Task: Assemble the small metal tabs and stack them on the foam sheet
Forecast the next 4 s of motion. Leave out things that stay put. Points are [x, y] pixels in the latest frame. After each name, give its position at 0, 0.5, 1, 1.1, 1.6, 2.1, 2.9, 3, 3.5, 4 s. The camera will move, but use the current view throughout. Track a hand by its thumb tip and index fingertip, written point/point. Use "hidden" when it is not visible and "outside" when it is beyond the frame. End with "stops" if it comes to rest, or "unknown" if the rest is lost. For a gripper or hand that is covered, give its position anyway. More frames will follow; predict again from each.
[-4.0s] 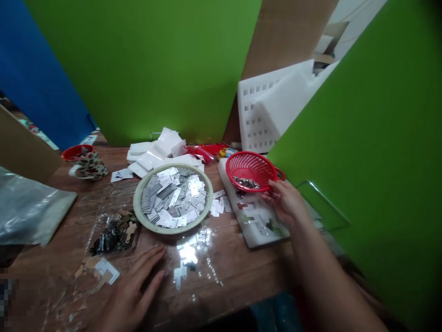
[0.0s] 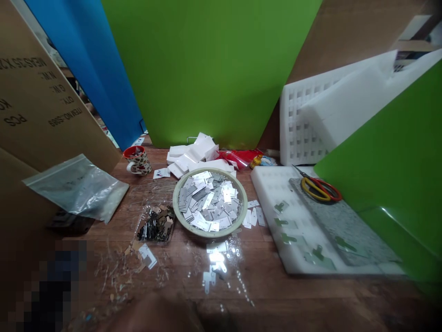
small metal tab: hidden hidden hidden hidden hidden hidden [203, 219] [203, 224] [202, 241] [208, 258]

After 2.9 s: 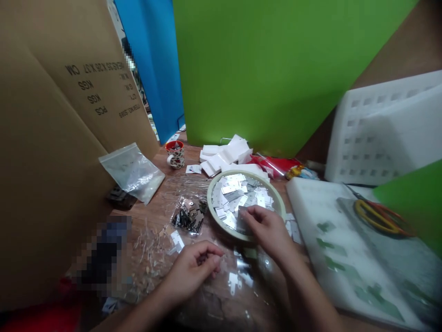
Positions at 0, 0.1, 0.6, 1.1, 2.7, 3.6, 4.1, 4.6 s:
red plastic basket: hidden hidden hidden hidden hidden [264, 170] [263, 176] [268, 205]
pale green basket of metal tabs: [246, 204] [246, 204] [246, 204] [246, 204] [246, 204] [215, 204] [207, 201] [198, 199]
small metal tab: [241, 219] [245, 225] [242, 241] [247, 259] [253, 252] hidden hidden [238, 220]
left hand: [223, 257]/[224, 256] [224, 252]/[225, 252] [239, 251]/[235, 266] [248, 267]/[234, 281] [253, 263]/[243, 274] [197, 206]/[193, 213] unknown
right hand: [242, 211]/[244, 219] [245, 212]/[248, 222] [254, 223]/[255, 246] [257, 248]/[258, 260] unknown

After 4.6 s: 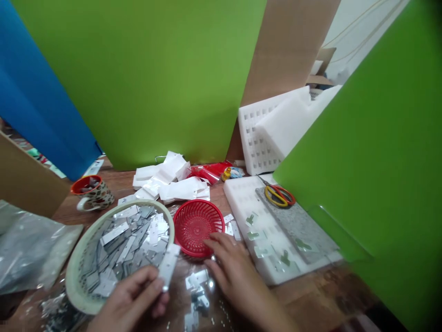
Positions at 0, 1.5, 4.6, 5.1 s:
notched white foam sheet: [287, 125] [287, 125] [284, 98] [256, 102]
small metal tab: [168, 265] [199, 303] hidden hidden
left hand: [162, 278]/[159, 297] [191, 314]/[190, 327] unknown
right hand: [209, 260]/[202, 242] [212, 303]/[204, 296] [270, 134]/[266, 131] [266, 159]/[262, 154]

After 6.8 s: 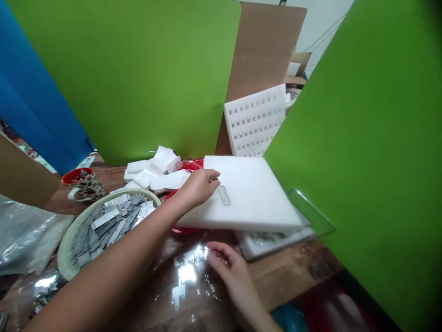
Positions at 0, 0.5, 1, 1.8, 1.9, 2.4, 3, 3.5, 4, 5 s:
small metal tab: hidden hidden hidden [135, 211] [138, 218] [163, 233] [173, 233] [242, 196] [238, 199] [238, 199]
right hand: [213, 248]/[211, 244] [203, 239]/[196, 229] [178, 227]/[166, 214] [169, 251]/[161, 234] [165, 238]/[161, 223] [171, 228]/[171, 220] [190, 239]/[180, 232] [246, 205]/[246, 200] [218, 221]/[214, 214] [174, 241]/[166, 232]

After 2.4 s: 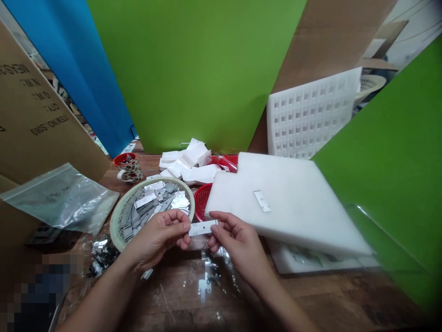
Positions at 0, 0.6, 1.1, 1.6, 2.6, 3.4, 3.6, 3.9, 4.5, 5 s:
small metal tab: [203, 228] [215, 231] [292, 204] stops
small metal tab: hidden hidden hidden hidden [197, 226] [203, 257] [187, 269] [184, 269] hidden hidden
small metal tab: hidden hidden hidden hidden hidden hidden hidden hidden [173, 199] [177, 214]
left hand: [194, 224]/[189, 227] [203, 230]/[201, 227] [159, 213]/[160, 214] [177, 212]/[176, 210] [186, 229]/[187, 228] [173, 235]/[177, 233] [170, 217]/[172, 218] [185, 213]/[184, 214] [172, 197]/[167, 200] [167, 206]/[166, 206]
right hand: [212, 224]/[209, 215] [231, 240]/[223, 231] [297, 215]/[296, 208] [264, 227]/[260, 219] [213, 237]/[207, 227] [210, 253]/[203, 255] [200, 262]/[197, 270] [195, 259]/[192, 267] [208, 197]/[202, 197] [186, 224]/[183, 223]

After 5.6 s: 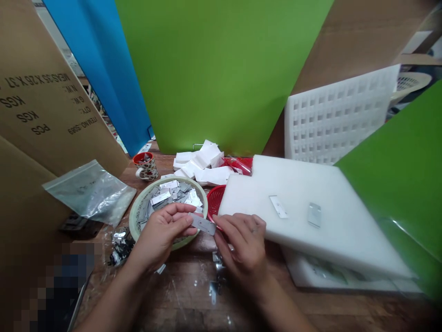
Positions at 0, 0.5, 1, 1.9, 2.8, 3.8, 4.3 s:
small metal tab: [203, 224] [258, 199] [295, 201] stops
small metal tab: hidden hidden hidden [198, 191] [274, 196] [289, 205] [289, 205]
left hand: [195, 215]/[193, 209] [191, 210]/[191, 206] [179, 203]/[180, 201] [195, 189]/[194, 196] [188, 200]/[190, 196] [183, 205]/[182, 205] [193, 206]/[189, 215]
right hand: [220, 229]/[214, 218] [278, 212]/[274, 207] [319, 193]/[318, 195] [254, 229]/[247, 223] [285, 210]/[283, 205] [269, 218]/[269, 210] [237, 221]/[231, 214]

